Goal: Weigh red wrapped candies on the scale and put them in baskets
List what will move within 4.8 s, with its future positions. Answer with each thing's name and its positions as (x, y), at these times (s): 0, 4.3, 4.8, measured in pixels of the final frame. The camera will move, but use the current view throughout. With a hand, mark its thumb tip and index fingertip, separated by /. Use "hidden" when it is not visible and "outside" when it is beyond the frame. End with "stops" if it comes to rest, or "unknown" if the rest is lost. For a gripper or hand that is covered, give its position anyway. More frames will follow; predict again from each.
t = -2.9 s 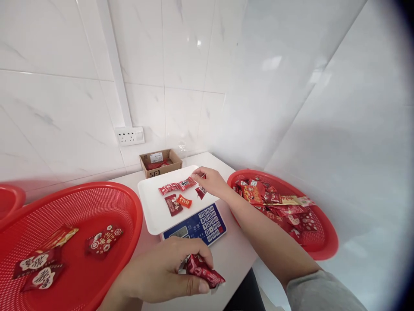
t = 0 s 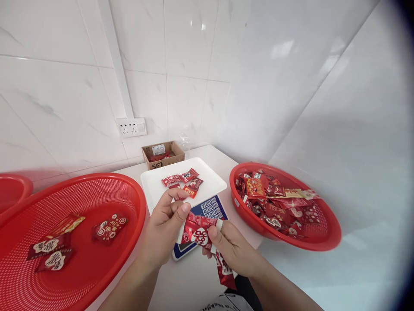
red candy with round white logo: (200, 232) hidden (248, 163)
red and white candy with dark lettering: (224, 270) hidden (253, 183)
left hand: (190, 201)/(185, 198) (127, 177)/(120, 178) (182, 95)/(179, 99)

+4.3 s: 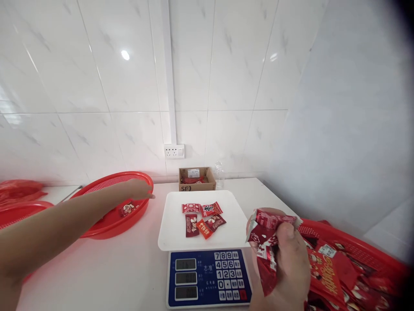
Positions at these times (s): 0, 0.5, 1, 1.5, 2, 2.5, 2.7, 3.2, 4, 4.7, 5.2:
red plastic basket: (111, 204) (111, 204) (111, 204) (111, 204) (111, 204) (111, 204) (111, 204) (111, 204) (111, 204) (111, 204) (110, 230)
red candy with round white logo: hidden (256, 224) (284, 242) (268, 240) (268, 242) (268, 241) (267, 240) (264, 239) (261, 239) stops
red and white candy with dark lettering: hidden (254, 257) (292, 289) (273, 281) (274, 283) (274, 284) (274, 284) (271, 281) (266, 279) (266, 275) (262, 273)
left hand: (156, 191)/(153, 190) (210, 129)/(210, 132) (180, 161)/(216, 177) (173, 175)/(173, 216) (179, 212)/(176, 222) (182, 239)/(176, 223) (182, 240)/(176, 223) (186, 256)/(177, 227) (193, 283)/(174, 248) (170, 239)/(162, 240) (76, 245)/(83, 242)

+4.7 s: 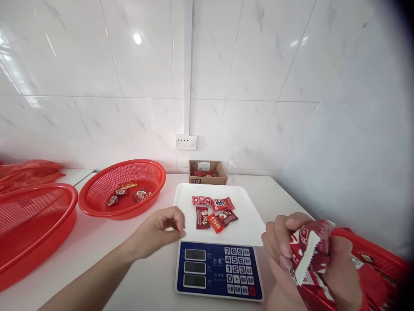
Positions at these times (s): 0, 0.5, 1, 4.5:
red plastic basket: (123, 189) (122, 214) (74, 273) (34, 261)
red candy with round white logo: (310, 246) (305, 244) (302, 242) (303, 237)
red and white candy with dark lettering: (318, 289) (310, 285) (311, 287) (307, 284)
left hand: (186, 230)/(176, 230) (91, 226)/(97, 223) (67, 224)/(65, 222) (206, 222)/(213, 216)
right hand: (333, 229)/(286, 225) (325, 227)/(278, 223) (324, 226)/(278, 224) (320, 228)/(272, 220)

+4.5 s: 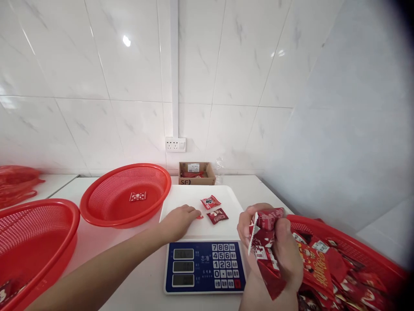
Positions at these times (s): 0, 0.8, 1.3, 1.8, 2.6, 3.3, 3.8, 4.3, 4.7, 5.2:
red candy with black and white label: (210, 202) (213, 199) (154, 200) stops
small orange-red candy: (199, 216) (141, 209) stops
dark red candy: (217, 216) (217, 216) (217, 216) (197, 199) (143, 196) stops
red candy with round white logo: (267, 225) (270, 226) (270, 226) (233, 215) (192, 203) (188, 205) (187, 204) (186, 199) (190, 206) (189, 205)
red and white candy with dark lettering: (268, 263) (268, 265) (272, 267) (233, 250) (195, 232) (194, 232) (191, 237) (194, 231) (195, 235) (192, 235)
left hand: (193, 221)/(200, 216) (213, 213)/(215, 206) (195, 205)/(196, 195) (202, 211)/(203, 205) (184, 191)/(181, 208) (175, 195)/(178, 209) (179, 193)/(186, 197) (176, 190)/(183, 185) (184, 202)/(185, 188) (187, 207)/(191, 202)

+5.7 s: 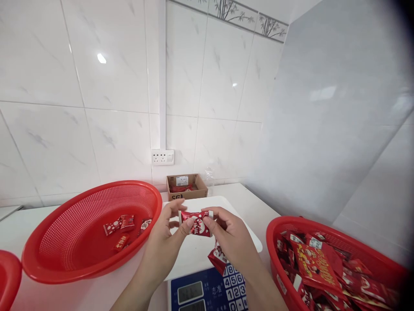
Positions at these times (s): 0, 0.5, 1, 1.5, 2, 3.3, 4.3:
red candy with round white logo: (197, 223) (197, 225) (198, 228) (204, 212) (208, 211) stops
red and white candy with dark lettering: (219, 257) (214, 239) (191, 214) (191, 230) (192, 234) stops
left hand: (191, 214)/(187, 204) (214, 241)/(216, 236) (188, 216)/(186, 211) (184, 227)/(191, 225) (187, 231)/(192, 221) (198, 232)/(197, 219) (205, 247)/(204, 230)
right hand: (204, 215)/(198, 217) (216, 203)/(210, 196) (200, 239)/(192, 236) (207, 225)/(195, 219) (213, 231)/(202, 218) (372, 305)/(372, 300) outside

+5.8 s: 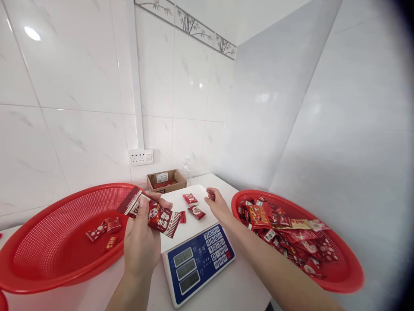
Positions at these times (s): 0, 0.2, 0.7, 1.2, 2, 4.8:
red candy with gold lettering: (211, 194) (212, 198) (206, 205) (208, 205) (215, 203) (215, 203)
long dark red packet with striped ends: (150, 213) (147, 212) (147, 211) (148, 211) (153, 214) (157, 208)
left hand: (146, 193)/(156, 196) (143, 193)/(154, 196) (143, 193)/(155, 197) (147, 194)/(157, 197) (155, 197)/(161, 197) (162, 195)/(168, 196)
right hand: (202, 195)/(203, 189) (206, 197)/(206, 190) (206, 208)/(200, 197) (202, 209)/(199, 201) (177, 220)/(172, 212) (266, 230)/(263, 232)

